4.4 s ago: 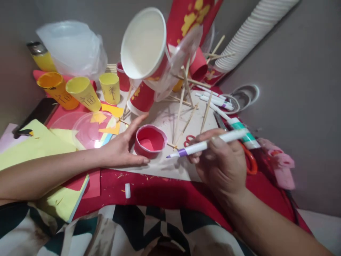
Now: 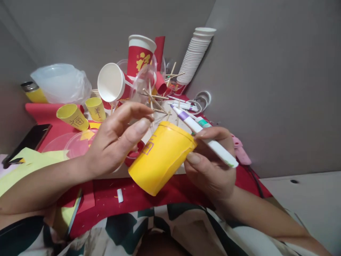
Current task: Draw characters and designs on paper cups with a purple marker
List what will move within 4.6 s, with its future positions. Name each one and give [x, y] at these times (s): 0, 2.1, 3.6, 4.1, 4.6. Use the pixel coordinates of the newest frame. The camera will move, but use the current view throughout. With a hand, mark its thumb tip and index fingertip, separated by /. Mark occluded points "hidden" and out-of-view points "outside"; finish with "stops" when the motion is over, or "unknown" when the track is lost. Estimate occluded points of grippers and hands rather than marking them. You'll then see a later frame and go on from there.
purple marker with white barrel: [205, 137] [256, 143] [217, 137] [216, 137] hidden
orange-yellow paper cup with 福 character: [161, 158] [200, 136] [182, 138] [181, 138] hidden
ferris wheel of paper cups, plastic lids and sticks: [140, 80] [140, 80] [129, 87] [132, 88] [133, 85]
left hand: [155, 121]/[154, 121] [123, 117]/[121, 90] [104, 97]/[108, 101] [113, 106]/[114, 107] [111, 102]/[111, 95]
right hand: [187, 154]/[195, 140] [212, 148]/[247, 139] [190, 144]/[210, 134] [193, 145]/[213, 135] unknown

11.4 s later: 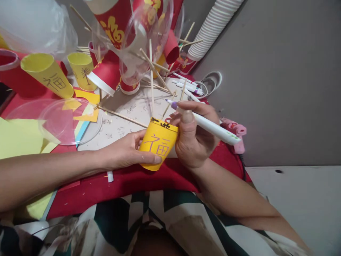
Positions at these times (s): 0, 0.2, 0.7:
purple marker with white barrel: [204, 122] [195, 120] [211, 115]
right hand: [183, 114]/[175, 105] [177, 114]/[170, 107] [190, 106]/[184, 98]

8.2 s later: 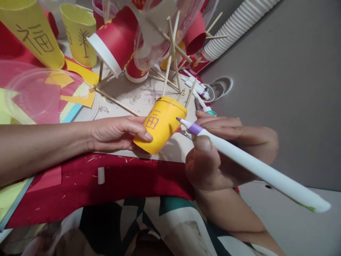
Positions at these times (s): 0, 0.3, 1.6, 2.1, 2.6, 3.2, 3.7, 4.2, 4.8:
red paper cup with lilac rim: [10, 44] [10, 44] [10, 44] [10, 44] [10, 44] [10, 44] hidden hidden [150, 136]
purple marker with white barrel: hidden [255, 149] [236, 161] [243, 165] [250, 170] [252, 179] [250, 177] [283, 179] [209, 167]
orange-yellow paper cup with 福 character: [161, 125] [161, 125] [164, 146] hidden outside outside stops
left hand: [155, 141]/[172, 131] [156, 141]/[169, 133] [154, 188]/[169, 139] unknown

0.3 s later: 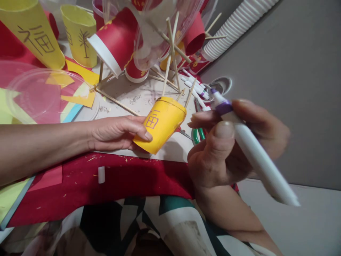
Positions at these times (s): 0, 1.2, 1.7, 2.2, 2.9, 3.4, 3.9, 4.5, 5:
red paper cup with lilac rim: [10, 44] [10, 44] [10, 44] [10, 44] [10, 44] outside [32, 65] [132, 123] [142, 124]
purple marker with white barrel: [253, 148] [235, 159] [241, 164] [248, 168] [250, 177] [248, 175] [279, 176] [208, 165] [251, 135]
orange-yellow paper cup with 福 character: [161, 125] [164, 145] hidden outside outside stops
left hand: [156, 140]/[169, 132] [154, 187]/[169, 138] unknown
right hand: [212, 127]/[229, 105] [187, 130]/[204, 117] unknown

